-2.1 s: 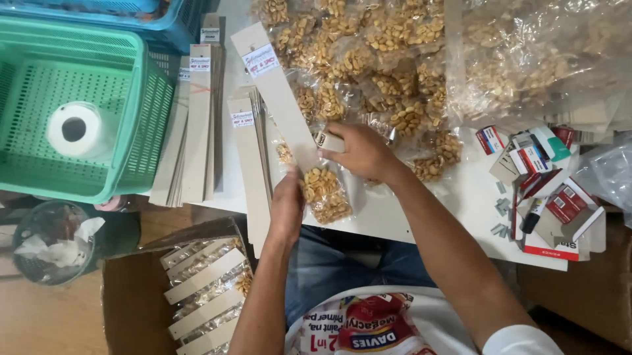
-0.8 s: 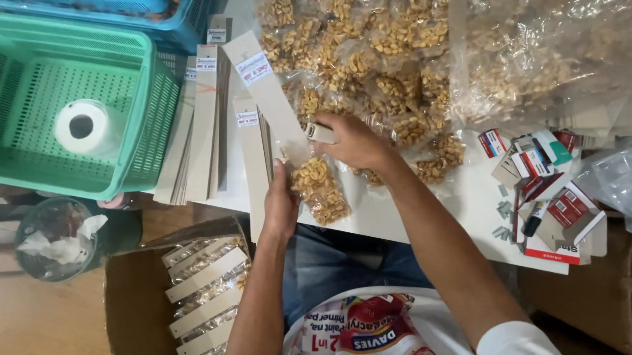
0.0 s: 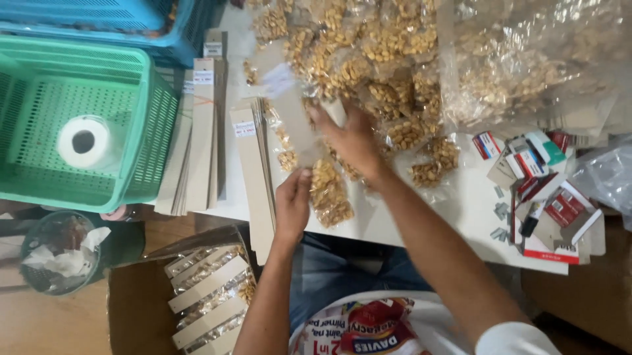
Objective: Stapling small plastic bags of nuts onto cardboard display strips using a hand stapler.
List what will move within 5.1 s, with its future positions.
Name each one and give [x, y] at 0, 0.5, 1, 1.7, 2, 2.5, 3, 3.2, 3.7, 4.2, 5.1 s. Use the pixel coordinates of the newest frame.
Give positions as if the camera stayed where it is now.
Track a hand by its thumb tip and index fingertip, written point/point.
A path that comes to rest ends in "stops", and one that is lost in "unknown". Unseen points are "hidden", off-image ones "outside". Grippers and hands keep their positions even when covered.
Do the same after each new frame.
white hand stapler: [334, 113] [324, 133] [312, 112] [368, 121] [307, 131] [301, 107] [355, 192] [360, 195] [343, 181] [304, 116] [280, 119]
labelled cardboard display strip: [297, 133] [280, 130] [295, 139] [276, 137] [286, 140] [290, 151] [257, 148] [254, 151] [254, 151] [240, 156] [261, 147]
small bag of nuts: hidden [312, 169] [316, 184] hidden hidden hidden hidden hidden hidden hidden hidden
small bag of nuts: hidden hidden hidden [310, 156] [308, 174] [314, 185] [277, 168] [271, 163] [274, 165] [267, 172] hidden
left hand: [308, 172]/[320, 175] [281, 153]/[286, 148] [307, 167]/[309, 191] [284, 167]/[280, 154] [269, 156]/[290, 149] [299, 168]/[309, 185] [252, 154]/[251, 152] [248, 152]/[244, 149] [251, 153]/[249, 148] [244, 162]/[237, 151] [237, 139]/[259, 138]
right hand: [304, 112]/[316, 116] [314, 144]/[317, 132] [296, 98]/[288, 130] [337, 146]/[336, 139] [307, 143]/[296, 121] [281, 96]/[275, 114] [322, 165]/[342, 169] [345, 203]/[344, 200] [325, 203]/[328, 196] [296, 131]/[302, 113] [274, 136]/[269, 119]

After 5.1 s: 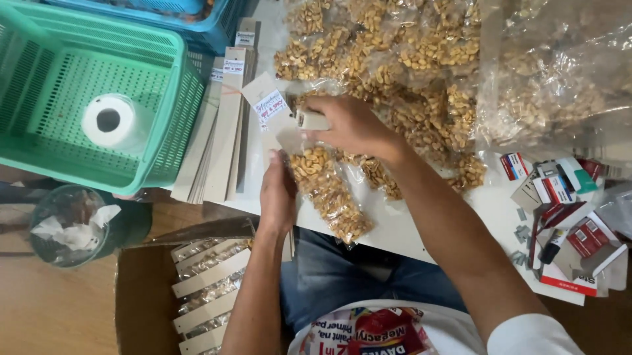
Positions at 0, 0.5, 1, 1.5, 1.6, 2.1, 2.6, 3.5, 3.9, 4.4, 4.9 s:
white hand stapler: [313, 120] [307, 136] [325, 94] [329, 89] [337, 85] [301, 113] [308, 128] [353, 158] [352, 157] [385, 116] [396, 73]
labelled cardboard display strip: [292, 148] [306, 152] [285, 161] [286, 157] [287, 157] [298, 162] [314, 163] [116, 274] [110, 281] [212, 248] [213, 250]
small bag of nuts: [310, 164] [319, 177] [294, 164] [294, 166] [296, 164] hidden hidden hidden hidden hidden hidden
small bag of nuts: hidden hidden [305, 105] [309, 106] [296, 105] [307, 162] [325, 179] [145, 283] [131, 277] hidden hidden
left hand: [273, 138]/[289, 137] [308, 152]/[323, 166] [269, 156]/[263, 151] [269, 156]/[268, 144] [270, 154]/[270, 142] [285, 149]/[299, 148] [312, 167]/[329, 166] [89, 285]/[103, 285] [104, 309]/[123, 305] [261, 262]/[245, 243] [285, 233]/[262, 214]
right hand: [305, 137]/[301, 119] [292, 86]/[289, 102] [316, 106]/[327, 90] [329, 91]/[334, 77] [326, 106]/[329, 107] [296, 129]/[293, 110] [305, 79]/[302, 114] [351, 156]/[346, 142] [353, 160]/[347, 141] [386, 117]/[380, 99] [379, 80]/[390, 57]

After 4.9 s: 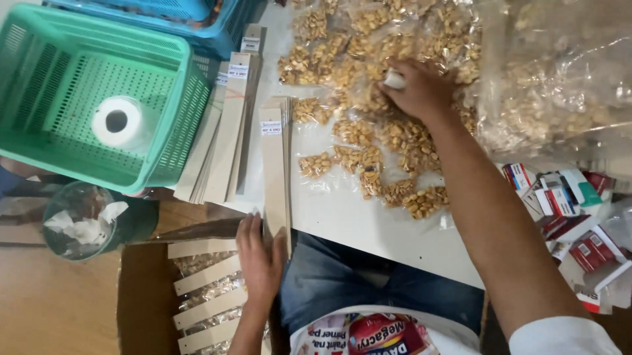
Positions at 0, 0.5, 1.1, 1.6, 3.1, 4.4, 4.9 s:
white hand stapler: [394, 80] [379, 157] [381, 226] [368, 220] [323, 195] [322, 169] [315, 205]
labelled cardboard display strip: [275, 179] [275, 180] [277, 181] [227, 138] [301, 131] [273, 119] [204, 147]
small bag of nuts: [371, 181] [371, 181] [360, 200] [350, 203] [316, 224] [314, 224] [289, 224]
left hand: [281, 235]/[259, 215] [282, 237]/[261, 223] [277, 239]/[262, 233] [274, 226]/[277, 218] [309, 223]/[302, 199] [299, 209]/[308, 223] [271, 218]/[272, 212]
right hand: [377, 86]/[389, 64] [368, 157]/[369, 147] [391, 227]/[374, 217] [374, 216]/[373, 213] [307, 145]/[326, 154] [301, 177]/[310, 176] [317, 216]/[319, 191]

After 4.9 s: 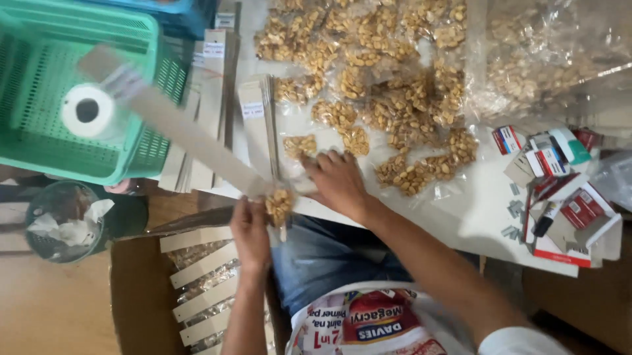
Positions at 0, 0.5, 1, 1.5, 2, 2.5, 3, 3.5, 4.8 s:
white hand stapler: [305, 184] [359, 208] [322, 147] [324, 148] [351, 159] [333, 216] [339, 122] [371, 118] [374, 79]
labelled cardboard display strip: [183, 130] [227, 103] [263, 96] [295, 112] [262, 111] [287, 101] [289, 100] [276, 111] [278, 114]
small bag of nuts: [279, 204] [300, 192] hidden hidden hidden hidden hidden hidden hidden
small bag of nuts: [299, 147] [333, 231] [316, 197] [326, 199] [318, 189] hidden hidden hidden hidden
small bag of nuts: [354, 141] [354, 141] [354, 141] [354, 141] [338, 159] [319, 180] [334, 187] [321, 174] hidden
left hand: [260, 200]/[261, 193] [283, 177]/[285, 175] [306, 171]/[316, 187] [313, 182]/[323, 187] [290, 168]/[288, 163] [281, 156]/[314, 152] [310, 172]/[324, 184] [304, 158]/[295, 156] [299, 154]/[291, 149]
right hand: [307, 195]/[308, 169] [344, 230]/[347, 229] [308, 163]/[314, 138] [320, 121]/[316, 151] [367, 164]/[366, 147] [319, 195]/[329, 196] [325, 97]/[346, 105] [361, 126]/[372, 106] [378, 85]/[380, 54]

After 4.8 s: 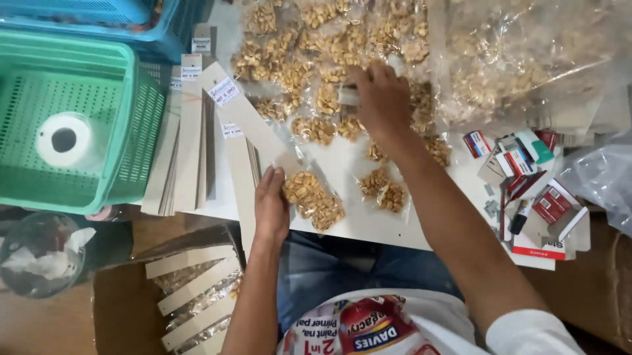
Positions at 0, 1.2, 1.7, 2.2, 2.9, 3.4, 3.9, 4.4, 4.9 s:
white hand stapler: [349, 96] [287, 107] [334, 93] [353, 87] [301, 116] [328, 81] [303, 119] [311, 133] [361, 197]
labelled cardboard display strip: [258, 133] [272, 136] [259, 143] [270, 140] [284, 142] [270, 150] [280, 147] [301, 157] [265, 157]
small bag of nuts: hidden hidden [318, 103] [324, 104] [309, 180] [299, 178] hidden hidden hidden
small bag of nuts: hidden hidden hidden hidden hidden hidden [303, 168] [318, 179] [274, 163]
left hand: [280, 172]/[273, 167] [284, 171]/[298, 178] [271, 170]/[263, 166] [279, 167]/[275, 160] [288, 168]/[301, 167] [274, 167]/[267, 159] [283, 153]/[298, 160] [300, 170]/[310, 164] [252, 156]/[252, 149]
right hand: [352, 101]/[351, 72] [258, 99]/[278, 97] [326, 108]/[332, 82] [343, 101]/[348, 85] [289, 98]/[285, 124] [336, 84]/[332, 63] [289, 135]/[289, 118] [276, 93]/[286, 108] [341, 223]/[347, 213]

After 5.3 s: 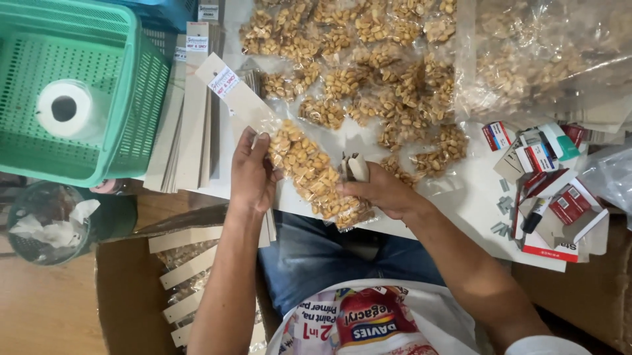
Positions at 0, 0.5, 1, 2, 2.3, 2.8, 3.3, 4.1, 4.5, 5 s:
white hand stapler: [357, 169] [342, 62] [321, 94] [370, 46] [317, 84] [314, 55] [389, 122] [437, 144] [440, 192] [403, 179]
labelled cardboard display strip: [275, 134] [276, 130] [295, 126] [302, 140] [307, 136] [310, 139] [171, 247] [190, 235] hidden hidden
small bag of nuts: hidden hidden [307, 126] [306, 146] hidden hidden hidden hidden hidden hidden
small bag of nuts: hidden hidden hidden hidden [304, 130] [314, 141] hidden hidden hidden hidden
left hand: [264, 138]/[265, 131] [273, 135]/[271, 121] [270, 115]/[287, 114] [283, 122]/[276, 120] [268, 106]/[287, 103] [294, 124]/[310, 130] [160, 285]/[151, 265] [235, 232]/[216, 229] [197, 240]/[191, 231] [260, 216]/[235, 211]
right hand: [339, 190]/[341, 181] [330, 76]/[341, 59] [308, 109]/[312, 90] [372, 53]/[380, 38] [306, 94]/[304, 76] [296, 36]/[290, 60] [381, 92]/[373, 102] [416, 154]/[419, 139] [427, 194]/[431, 184] [396, 187]/[407, 171]

